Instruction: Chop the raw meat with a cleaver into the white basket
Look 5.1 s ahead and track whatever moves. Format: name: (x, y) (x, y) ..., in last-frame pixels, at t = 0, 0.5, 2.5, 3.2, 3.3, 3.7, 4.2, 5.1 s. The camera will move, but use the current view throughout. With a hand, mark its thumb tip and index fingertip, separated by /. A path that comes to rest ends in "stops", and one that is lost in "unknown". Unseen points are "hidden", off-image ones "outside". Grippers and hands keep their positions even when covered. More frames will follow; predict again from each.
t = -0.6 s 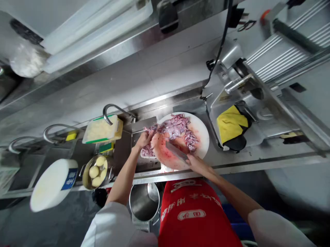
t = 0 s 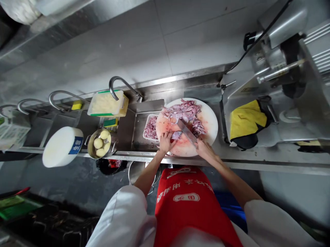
steel cleaver: (188, 132) (186, 132) (172, 122) (186, 133) (188, 133) (176, 131) (170, 130) (178, 133)
piece of raw meat: (176, 136) (174, 136) hidden (156, 135) (161, 142) (161, 148) (153, 143) (168, 141)
right hand: (197, 145)/(196, 143) (193, 142)/(193, 140) (178, 134)/(180, 132) (192, 143)/(194, 141) (195, 145)/(197, 143) (184, 142)/(186, 140) (179, 143)/(180, 142) (185, 146)/(187, 145)

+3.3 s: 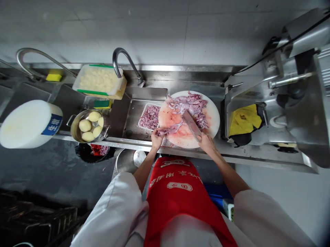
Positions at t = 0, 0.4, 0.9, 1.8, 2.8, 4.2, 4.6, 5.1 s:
steel cleaver: (192, 126) (183, 122) (175, 120) (183, 124) (182, 114) (172, 115) (172, 115) (175, 119)
piece of raw meat: (166, 131) (164, 137) (157, 131) (171, 131) (161, 138) (167, 134) (167, 135) (164, 136)
left hand: (166, 131)/(162, 129) (161, 142)/(158, 140) (153, 132)/(149, 133) (164, 135)/(166, 132) (157, 137)/(157, 137) (162, 139)/(163, 139) (160, 140)/(161, 140) (158, 141)/(157, 141)
right hand: (199, 137)/(200, 136) (190, 133)/(192, 132) (183, 134)/(184, 133) (190, 137)/(191, 137) (186, 124)/(187, 123) (178, 125)/(179, 124) (177, 126)/(178, 124) (178, 130)/(180, 128)

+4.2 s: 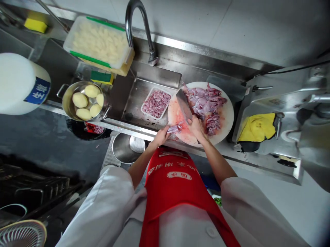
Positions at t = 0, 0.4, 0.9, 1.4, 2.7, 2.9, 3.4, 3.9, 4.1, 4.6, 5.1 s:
steel cleaver: (185, 108) (185, 109) (187, 114) (196, 120) (182, 114) (179, 115) (192, 125) (209, 131) (209, 130) (177, 114) (182, 123)
piece of raw meat: (175, 128) (174, 129) (171, 130) (184, 121) (175, 127) (174, 128) (163, 119) (185, 122) (183, 122) (174, 125) (165, 120)
left hand: (169, 133)/(170, 133) (166, 134)/(167, 133) (164, 134)/(163, 134) (177, 126)/(178, 121) (169, 129)/(166, 130) (170, 129)/(167, 130) (156, 116)/(156, 114) (192, 119)/(193, 116) (179, 127)/(177, 121) (171, 126)/(169, 127) (170, 120)/(169, 119)
right hand: (189, 121)/(190, 120) (188, 122)/(189, 120) (188, 126)/(189, 124) (202, 133)/(203, 132) (187, 130)/(188, 128) (183, 130)/(185, 128) (198, 138)/(198, 137) (213, 144)/(213, 144) (212, 145)/(212, 144) (183, 124)/(184, 123) (190, 139)/(190, 138)

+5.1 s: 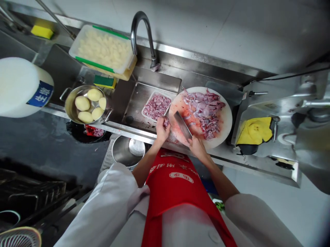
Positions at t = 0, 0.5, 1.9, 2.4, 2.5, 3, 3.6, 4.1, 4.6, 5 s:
steel cleaver: (184, 126) (195, 124) (202, 124) (208, 131) (206, 129) (187, 125) (194, 122) (191, 111) (176, 118) (190, 120)
piece of raw meat: (167, 123) (181, 128) (183, 130) (183, 131) (183, 132) (180, 133) (180, 127) (175, 129) (172, 131) (179, 128)
left hand: (172, 123)/(170, 122) (181, 136)/(183, 135) (179, 133)/(184, 129) (180, 134)/(183, 130) (182, 136)/(183, 133) (179, 135)/(179, 134) (179, 129)/(180, 128) (174, 132)/(173, 132) (171, 133)/(171, 134) (179, 132)/(177, 135)
right hand: (191, 141)/(191, 141) (198, 141)/(199, 140) (203, 139)/(203, 139) (208, 145)/(208, 144) (207, 144)/(207, 143) (194, 139)/(195, 138) (199, 135)/(200, 134) (189, 130)/(190, 129) (177, 131)/(179, 131) (194, 132)/(195, 131)

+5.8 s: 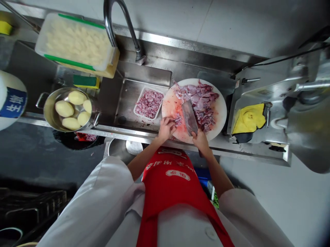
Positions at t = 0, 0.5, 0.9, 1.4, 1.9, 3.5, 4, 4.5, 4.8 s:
steel cleaver: (190, 119) (189, 112) (178, 109) (196, 111) (212, 124) (211, 131) (197, 128) (184, 115) (194, 124)
piece of raw meat: (177, 120) (176, 120) (176, 123) (181, 120) (187, 119) hidden hidden hidden hidden
piece of raw meat: hidden hidden hidden hidden (178, 91) (170, 99) (179, 118) (162, 130) (178, 119)
left hand: (175, 126)/(176, 125) (174, 124)/(173, 123) (173, 125)/(173, 124) (183, 125)/(180, 114) (186, 123)/(185, 117) (170, 107)/(171, 106) (181, 121)/(178, 123) (167, 128)/(164, 128) (179, 123)/(175, 119)
right hand: (193, 133)/(194, 130) (193, 128)/(194, 126) (183, 125)/(185, 123) (196, 127)/(196, 125) (208, 137)/(208, 136) (208, 143)/(208, 145) (201, 142)/(201, 142) (188, 130)/(188, 130) (199, 137)/(199, 137)

